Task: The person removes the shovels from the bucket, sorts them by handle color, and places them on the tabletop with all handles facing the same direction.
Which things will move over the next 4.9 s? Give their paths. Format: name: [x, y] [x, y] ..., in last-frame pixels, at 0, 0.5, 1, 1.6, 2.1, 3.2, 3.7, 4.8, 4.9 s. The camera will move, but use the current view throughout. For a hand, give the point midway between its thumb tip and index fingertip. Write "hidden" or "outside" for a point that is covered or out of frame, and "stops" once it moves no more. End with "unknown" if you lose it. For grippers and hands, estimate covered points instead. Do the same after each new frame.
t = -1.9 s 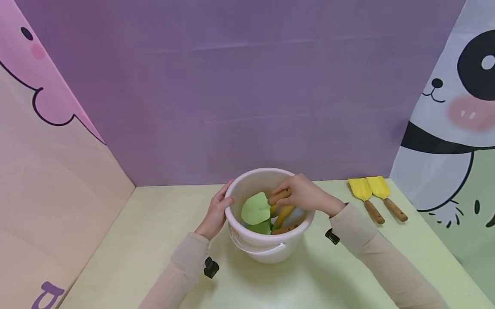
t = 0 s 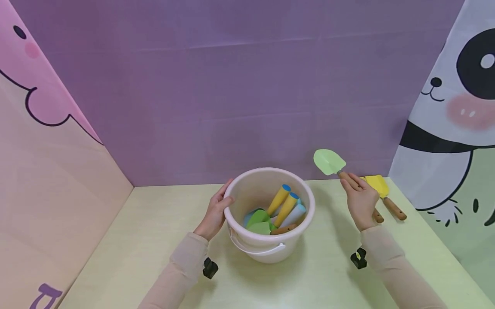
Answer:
light green shovel with wooden handle: [339, 172] [347, 186] [345, 195] [343, 201] [343, 202] [344, 198] stops
right hand: [336, 174] [342, 187] [339, 195] [339, 200] [338, 201] [339, 201] [340, 202] [347, 186] [344, 180]

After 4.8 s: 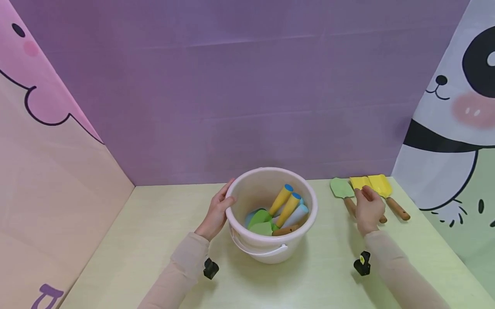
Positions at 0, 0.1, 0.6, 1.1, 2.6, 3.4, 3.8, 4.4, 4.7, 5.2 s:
light green shovel with wooden handle: [274, 233] [274, 233] [274, 233] [274, 233] [272, 230] [266, 223] [265, 223] [264, 222] [265, 221] [269, 214]
right hand: [350, 186] [346, 180] [303, 183] [275, 220] [277, 222] [264, 220] [260, 220] [260, 220] [262, 217] [267, 211]

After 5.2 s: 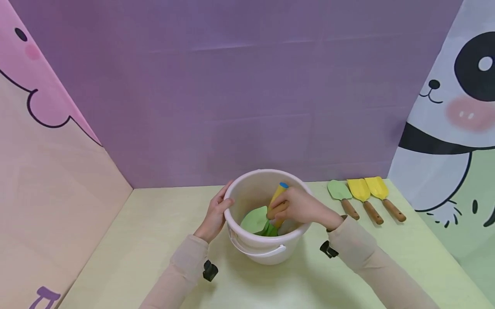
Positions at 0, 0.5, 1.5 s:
light green shovel with wooden handle: [267, 215] [276, 203] [296, 184]
right hand: [265, 212] [276, 202] [296, 183]

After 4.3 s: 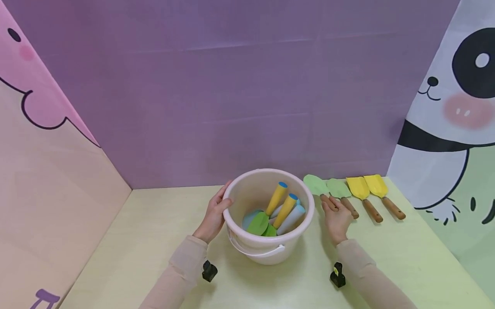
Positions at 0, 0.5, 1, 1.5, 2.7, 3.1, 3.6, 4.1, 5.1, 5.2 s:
right hand: [317, 197] [317, 200] [317, 203] [318, 204] [317, 203] [317, 203] [318, 203] [320, 201] [317, 179] [310, 181]

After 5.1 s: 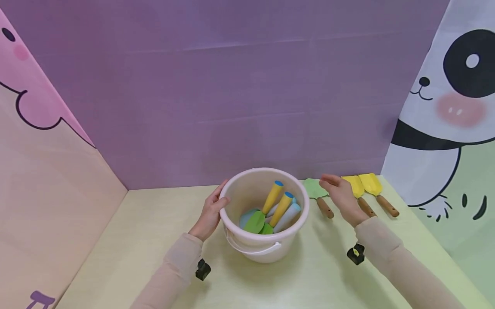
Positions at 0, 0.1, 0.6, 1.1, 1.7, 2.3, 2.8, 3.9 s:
pale pink plastic bucket: [265, 215] [264, 215] [265, 215] [270, 215] [282, 213] [290, 212] stops
left hand: [224, 188] [223, 188] [221, 189] [227, 188] [239, 187] [246, 184] [246, 184] [272, 174]
right hand: [312, 178] [306, 180] [290, 188] [296, 188] [307, 187] [314, 187] stops

